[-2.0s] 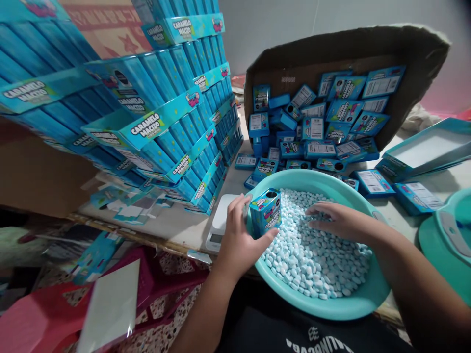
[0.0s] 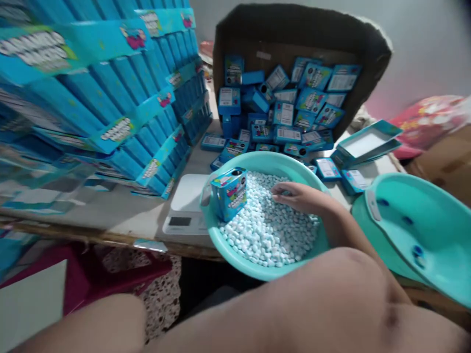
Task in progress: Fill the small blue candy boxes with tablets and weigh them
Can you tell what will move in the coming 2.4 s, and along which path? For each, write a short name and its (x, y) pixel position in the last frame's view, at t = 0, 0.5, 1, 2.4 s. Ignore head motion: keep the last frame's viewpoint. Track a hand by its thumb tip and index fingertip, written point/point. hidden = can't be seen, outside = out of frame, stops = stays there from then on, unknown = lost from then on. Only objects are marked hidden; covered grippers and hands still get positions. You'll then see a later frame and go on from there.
small blue candy box: (230, 194) (230, 194) (228, 193) (183, 183)
right hand: (274, 198)/(274, 199) (270, 209)/(270, 202) (247, 186)/(246, 184) (240, 201)/(242, 188)

